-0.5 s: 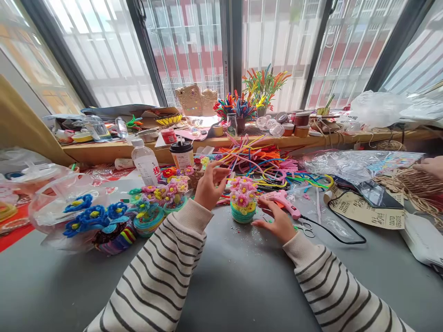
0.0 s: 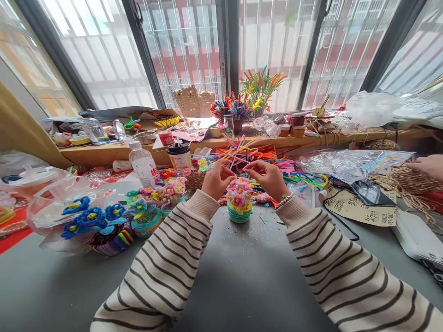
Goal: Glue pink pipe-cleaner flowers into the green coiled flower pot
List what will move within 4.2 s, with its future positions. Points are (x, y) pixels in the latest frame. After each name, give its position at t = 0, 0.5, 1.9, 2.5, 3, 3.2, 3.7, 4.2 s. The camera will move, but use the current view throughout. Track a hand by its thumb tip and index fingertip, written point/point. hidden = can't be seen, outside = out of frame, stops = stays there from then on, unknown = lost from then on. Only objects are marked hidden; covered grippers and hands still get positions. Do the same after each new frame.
green coiled pot with pink pipe-cleaner flowers: (239, 201) (239, 201) (239, 201) (240, 200) (231, 196) (221, 194) (208, 190) hidden
left hand: (236, 177)/(231, 165) (223, 158)/(229, 160) (216, 179)/(214, 176) (250, 219)/(226, 188) (240, 213)/(219, 186) (230, 211)/(208, 184) (219, 204)/(193, 181) unknown
right hand: (246, 171)/(244, 171) (238, 184)/(229, 168) (243, 174)/(243, 176) (237, 175)/(236, 174) (235, 171)/(237, 174) (239, 173)/(239, 171) (237, 258)/(227, 230) (238, 248)/(233, 220)

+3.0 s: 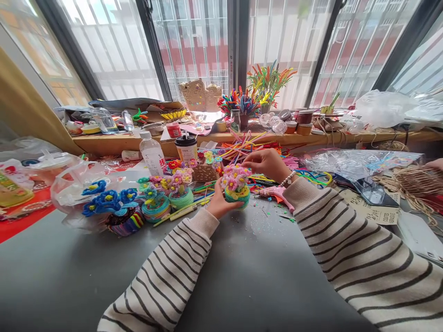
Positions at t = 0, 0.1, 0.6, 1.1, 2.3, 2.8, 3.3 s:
green coiled pot with pink pipe-cleaner flowers: (236, 187) (227, 185) (214, 180) hidden (229, 189) stops
left hand: (244, 204)/(224, 178) (234, 201)/(213, 176) (224, 194)/(200, 172) unknown
right hand: (242, 164)/(242, 167) (245, 166)/(245, 164) (239, 244)/(230, 219) (240, 236)/(236, 211) (257, 204)/(260, 207) (298, 206)/(296, 212) (300, 205)/(299, 206)

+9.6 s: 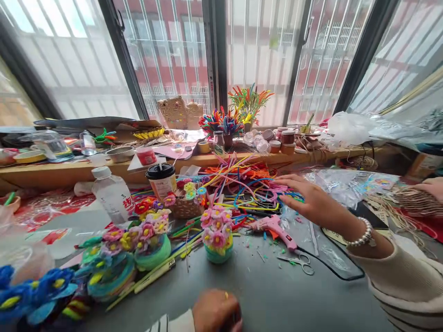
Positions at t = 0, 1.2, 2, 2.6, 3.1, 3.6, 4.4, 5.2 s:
pink hot glue gun: (273, 228) (273, 228) (273, 228) (273, 228) (273, 228) (273, 228) (273, 225) (276, 218)
thin dried flower stem: hidden (216, 250) (225, 266) (227, 267) (150, 306) outside outside outside
left hand: (241, 321)/(236, 325) (211, 249)/(217, 250) (221, 248)/(228, 251) (220, 245)/(227, 246) (160, 284)/(172, 272) (163, 279)/(183, 267) (228, 258)/(200, 217) (227, 257)/(207, 212)
right hand: (281, 195)/(271, 183) (250, 263)/(246, 266) (244, 269)/(240, 267) (248, 249)/(247, 253) (263, 232)/(260, 237) (271, 229)/(266, 230) (279, 230)/(287, 240) (288, 222)/(287, 230)

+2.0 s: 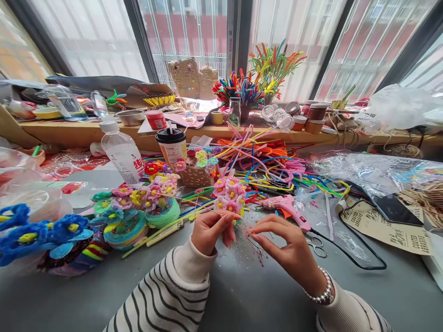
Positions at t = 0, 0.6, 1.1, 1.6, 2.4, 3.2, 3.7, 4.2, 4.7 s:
green coiled pot with pink pipe-cleaner flowers: (229, 199) (229, 199) (229, 199) (229, 199) (229, 204) (231, 199) (239, 204) (239, 200) (238, 207)
pink hot glue gun: (285, 206) (285, 206) (285, 206) (285, 206) (284, 204) (290, 197) (297, 193) (301, 193) (304, 195)
thin dried flower stem: (239, 234) (240, 234) (155, 254) (171, 303) (226, 324) stops
left hand: (233, 217)/(239, 221) (232, 213)/(238, 216) (167, 241)/(180, 232) (171, 237)/(191, 230) (236, 228)/(210, 186) (237, 227)/(217, 182) (245, 225)/(225, 187) (248, 227)/(224, 185) (235, 226)/(220, 184)
right hand: (254, 240)/(251, 238) (261, 222)/(258, 226) (278, 208)/(272, 213) (287, 206)/(280, 207) (291, 210)/(297, 220) (304, 203)/(300, 210) (309, 200)/(307, 203) (297, 205)/(308, 201) (301, 208)/(311, 201)

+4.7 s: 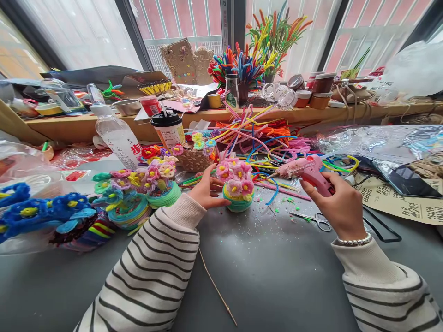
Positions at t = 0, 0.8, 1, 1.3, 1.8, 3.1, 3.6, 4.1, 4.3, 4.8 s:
pink hot glue gun: (306, 171) (309, 170) (310, 170) (312, 170) (303, 179) (294, 181) stops
left hand: (233, 204)/(218, 166) (247, 209)/(226, 164) (245, 207)/(227, 165) (249, 201)/(222, 163) (253, 199)/(230, 171) stops
right hand: (302, 183)/(314, 177) (304, 183)/(319, 176) (304, 183)/(321, 177) (305, 184)/(321, 176) (296, 193)/(315, 180) (292, 192)/(309, 183) (294, 193)/(307, 183) stops

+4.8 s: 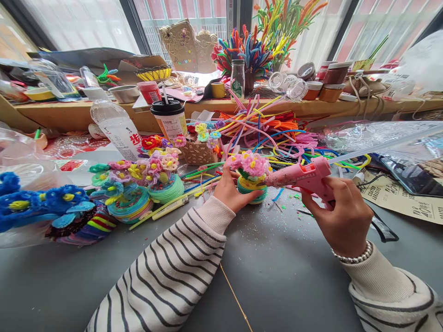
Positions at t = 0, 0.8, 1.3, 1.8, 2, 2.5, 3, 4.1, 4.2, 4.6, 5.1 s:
pink hot glue gun: (305, 177) (307, 178) (308, 177) (307, 178) (308, 178) (337, 161) (328, 159) (314, 168) (317, 168) (309, 171) (302, 177)
left hand: (262, 193)/(235, 165) (262, 193)/(236, 168) (261, 193)/(235, 166) (261, 193)/(235, 167) (261, 193)/(235, 166) (260, 195)/(237, 170) (254, 199)/(234, 170) (223, 206)/(225, 196) (222, 210)/(227, 206) (225, 207)/(228, 210) (236, 201)/(235, 202)
right hand: (306, 190)/(319, 178) (306, 190)/(320, 180) (307, 189)/(322, 180) (307, 190)/(320, 179) (308, 191)/(320, 180) (324, 180)/(333, 174) (336, 172)/(328, 167) (318, 182)/(316, 171) (317, 183)/(316, 172) (312, 185)/(313, 176) (308, 188)/(309, 183)

